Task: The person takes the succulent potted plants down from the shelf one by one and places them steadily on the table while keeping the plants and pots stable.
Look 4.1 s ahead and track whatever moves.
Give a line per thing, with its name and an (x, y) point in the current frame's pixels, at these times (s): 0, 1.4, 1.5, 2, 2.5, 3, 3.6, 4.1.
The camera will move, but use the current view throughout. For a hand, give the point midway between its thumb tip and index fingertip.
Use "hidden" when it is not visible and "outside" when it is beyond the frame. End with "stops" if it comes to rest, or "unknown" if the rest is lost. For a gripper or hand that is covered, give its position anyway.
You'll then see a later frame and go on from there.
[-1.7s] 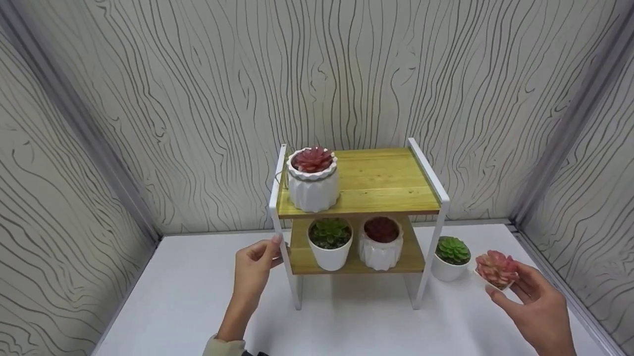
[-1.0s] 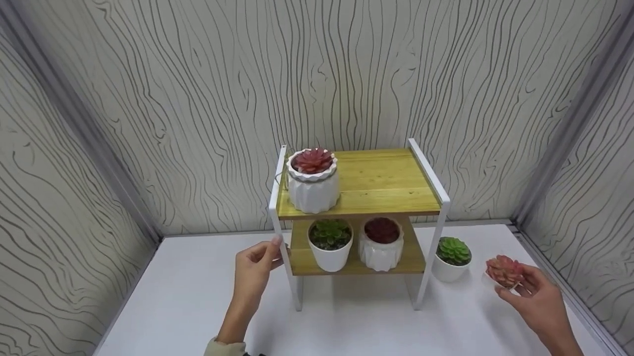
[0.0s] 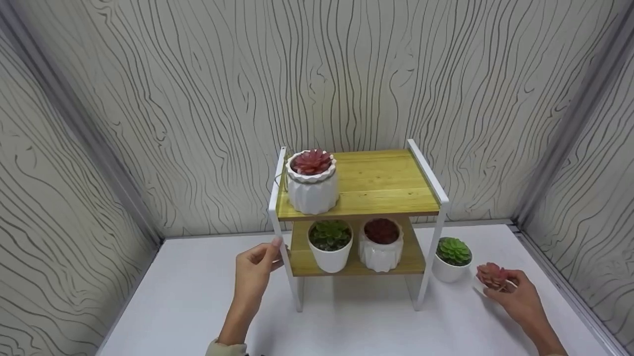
right hand: (499, 287) (496, 283) (496, 283) (498, 281) (505, 278) (507, 273) (496, 262) (478, 253)

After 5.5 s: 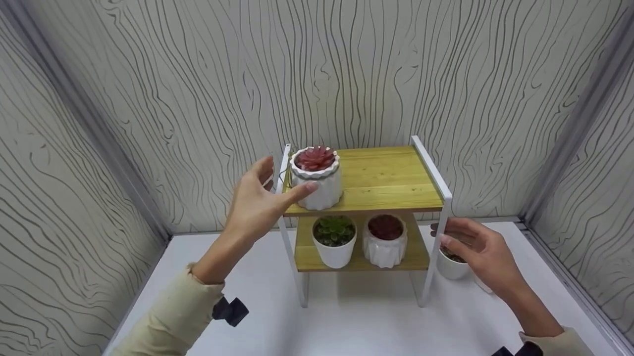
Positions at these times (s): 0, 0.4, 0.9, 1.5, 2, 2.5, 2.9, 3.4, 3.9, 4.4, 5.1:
red succulent in ribbed white pot: (316, 178) (316, 178) (317, 177) (317, 178) (317, 178) (318, 178) (319, 178) (319, 173) (317, 176) (316, 184) (317, 206)
left hand: (298, 180) (310, 174) (335, 182) (335, 186) (333, 186) (333, 185) (334, 185) (333, 181) (333, 183) (333, 192) (335, 217)

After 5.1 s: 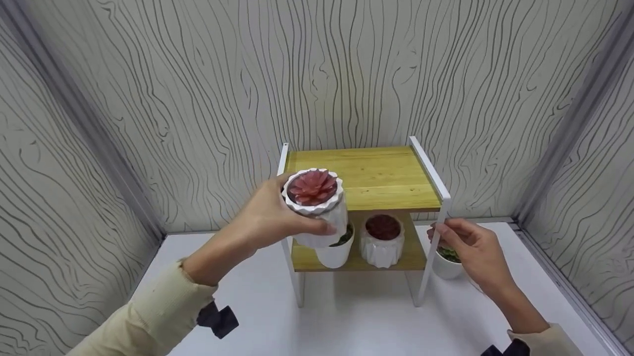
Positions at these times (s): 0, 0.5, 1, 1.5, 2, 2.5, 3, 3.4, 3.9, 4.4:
red succulent in ribbed white pot: (315, 206) (317, 226) (314, 241) (306, 252) (296, 265) (280, 272) (266, 274) (260, 273) (253, 268) (255, 265)
left hand: (334, 217) (334, 234) (334, 253) (326, 261) (317, 275) (298, 280) (283, 282) (276, 280) (268, 275) (266, 272)

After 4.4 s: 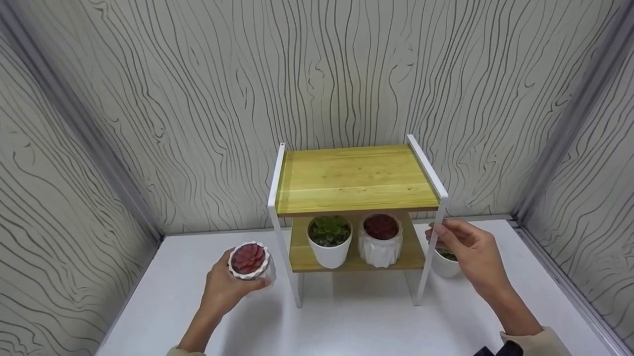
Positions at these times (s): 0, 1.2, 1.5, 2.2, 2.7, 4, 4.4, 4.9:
red succulent in ribbed white pot: (253, 266) (266, 258) (266, 257) (269, 260) (270, 260) (270, 263) (271, 269) (271, 269)
left hand: (264, 272) (276, 264) (274, 263) (273, 267) (273, 269) (271, 269) (268, 267) (267, 266)

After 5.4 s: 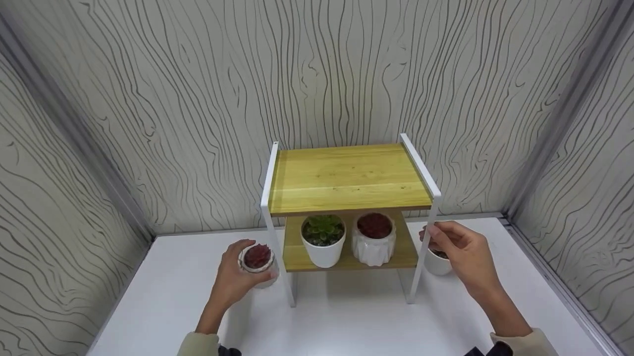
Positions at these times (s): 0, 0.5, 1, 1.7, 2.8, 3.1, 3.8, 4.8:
left hand: (274, 264) (285, 262) (289, 255) (287, 252) stops
right hand: (435, 238) (435, 240) (441, 238) (426, 251) (393, 251) (392, 248) (383, 241) (387, 239)

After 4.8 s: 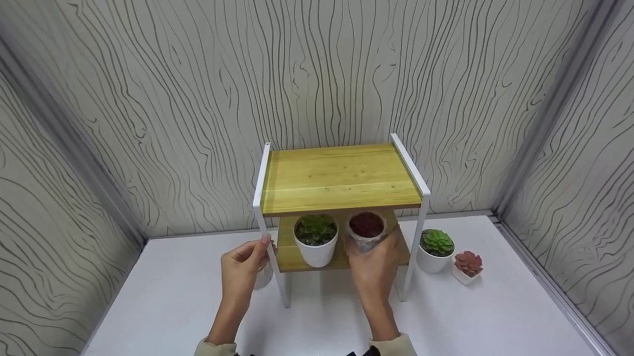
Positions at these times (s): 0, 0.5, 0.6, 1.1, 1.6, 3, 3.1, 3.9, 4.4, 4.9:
red succulent in ribbed white pot: (367, 234) (366, 234) (367, 234) (367, 233) (366, 234) (372, 239) (372, 240) (371, 252) (376, 262) (390, 273)
right hand: (379, 238) (380, 241) (379, 240) (376, 237) (373, 235) (379, 240) (379, 243) (376, 254) (383, 264) (397, 274)

